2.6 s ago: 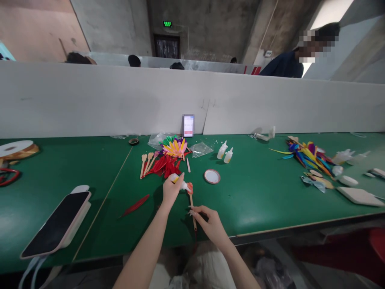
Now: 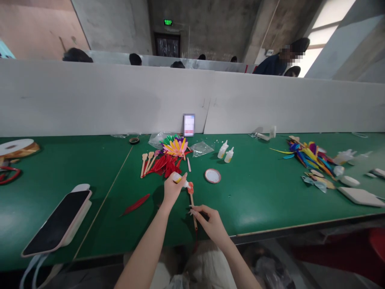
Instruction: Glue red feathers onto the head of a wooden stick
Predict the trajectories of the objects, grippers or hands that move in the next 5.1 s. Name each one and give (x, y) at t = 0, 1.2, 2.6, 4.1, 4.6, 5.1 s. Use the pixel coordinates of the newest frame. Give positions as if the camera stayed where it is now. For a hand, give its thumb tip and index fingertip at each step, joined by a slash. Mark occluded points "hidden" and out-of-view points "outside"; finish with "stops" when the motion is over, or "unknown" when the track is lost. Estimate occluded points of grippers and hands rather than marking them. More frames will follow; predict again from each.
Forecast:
small white glue bottle: (180, 180) (181, 179) (181, 180) (182, 181) (171, 169) (179, 171)
left hand: (187, 175)/(180, 182) (188, 176)/(182, 182) (188, 176)/(183, 181) (187, 175)/(181, 183) (168, 167)/(169, 167) (176, 170)/(178, 171)
right hand: (194, 211)/(191, 213) (194, 211)/(191, 214) (194, 211)/(191, 214) (194, 211)/(191, 214) (194, 211)/(191, 212) (207, 202)/(205, 200)

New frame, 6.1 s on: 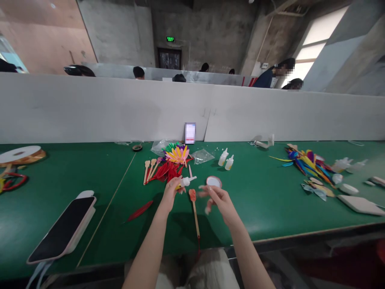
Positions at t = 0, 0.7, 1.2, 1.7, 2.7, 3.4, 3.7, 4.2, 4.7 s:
small white glue bottle: (184, 183) (187, 184) (177, 177) (178, 176) (185, 182) (183, 182) (174, 177) (178, 176) (199, 172)
left hand: (181, 179)/(182, 182) (184, 180)/(184, 184) (173, 175)/(176, 175) (177, 176)/(180, 175) (181, 180)/(185, 183) (180, 179)/(184, 183) (170, 176)/(174, 176) (181, 178)/(181, 171) (205, 177)/(200, 171)
right hand: (209, 187)/(202, 185) (197, 188)/(198, 183) (216, 183)/(213, 182) (235, 182)/(223, 187) (212, 191)/(193, 185) (214, 183)/(202, 187) (228, 179)/(223, 192) (210, 194)/(216, 193) (214, 194)/(209, 201)

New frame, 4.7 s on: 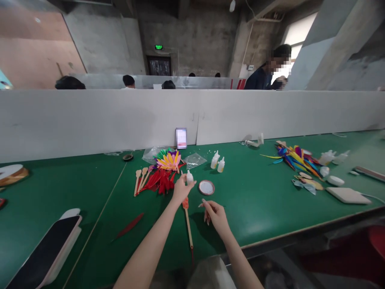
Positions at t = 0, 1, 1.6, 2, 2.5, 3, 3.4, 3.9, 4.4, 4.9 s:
red feather: (130, 226) (130, 226) (130, 226) (128, 233) (128, 236) (160, 231) (165, 213) (170, 205) (173, 202) (172, 199)
left hand: (196, 183)/(190, 177) (174, 217)/(175, 214) (129, 236)/(124, 225) (126, 237)/(123, 235) (131, 234)/(127, 229) (159, 232)/(157, 224) (173, 211)/(171, 220) (179, 202)/(176, 211) (180, 201)/(177, 209) (179, 196)/(175, 197)
right hand: (204, 201)/(201, 208) (202, 206)/(205, 212) (212, 211)/(212, 217) (212, 213)/(220, 229) (192, 235)/(191, 251) (155, 269)/(159, 280) (182, 230)/(186, 246) (184, 215)/(183, 218) (188, 217)/(182, 217) (192, 211)/(192, 198)

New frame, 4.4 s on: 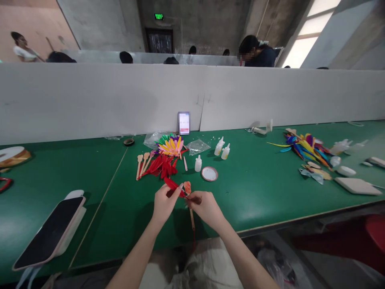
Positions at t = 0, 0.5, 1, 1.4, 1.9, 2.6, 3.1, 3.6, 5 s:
red feather: hidden hidden hidden hidden hidden hidden hidden (148, 160) (169, 209)
left hand: (182, 187)/(179, 195) (181, 182)/(176, 182) (181, 184)/(174, 186) (182, 186)/(175, 187) (161, 179)/(160, 181) (150, 175)/(147, 171) (150, 165)/(147, 161) (151, 159)/(151, 159) (170, 188)/(164, 199)
right hand: (190, 202)/(184, 202) (194, 197)/(195, 184) (188, 202)/(188, 186) (189, 202)/(186, 188) (189, 202)/(187, 188) (189, 202)/(186, 189) (189, 202)/(185, 188) (192, 198)/(194, 182) (173, 186)/(180, 200)

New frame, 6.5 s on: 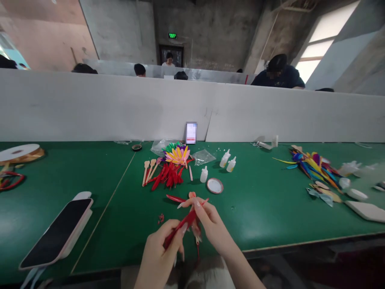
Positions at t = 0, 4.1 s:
red feather: (182, 226) (205, 256)
right hand: (195, 199)/(182, 206) (205, 215)/(212, 231)

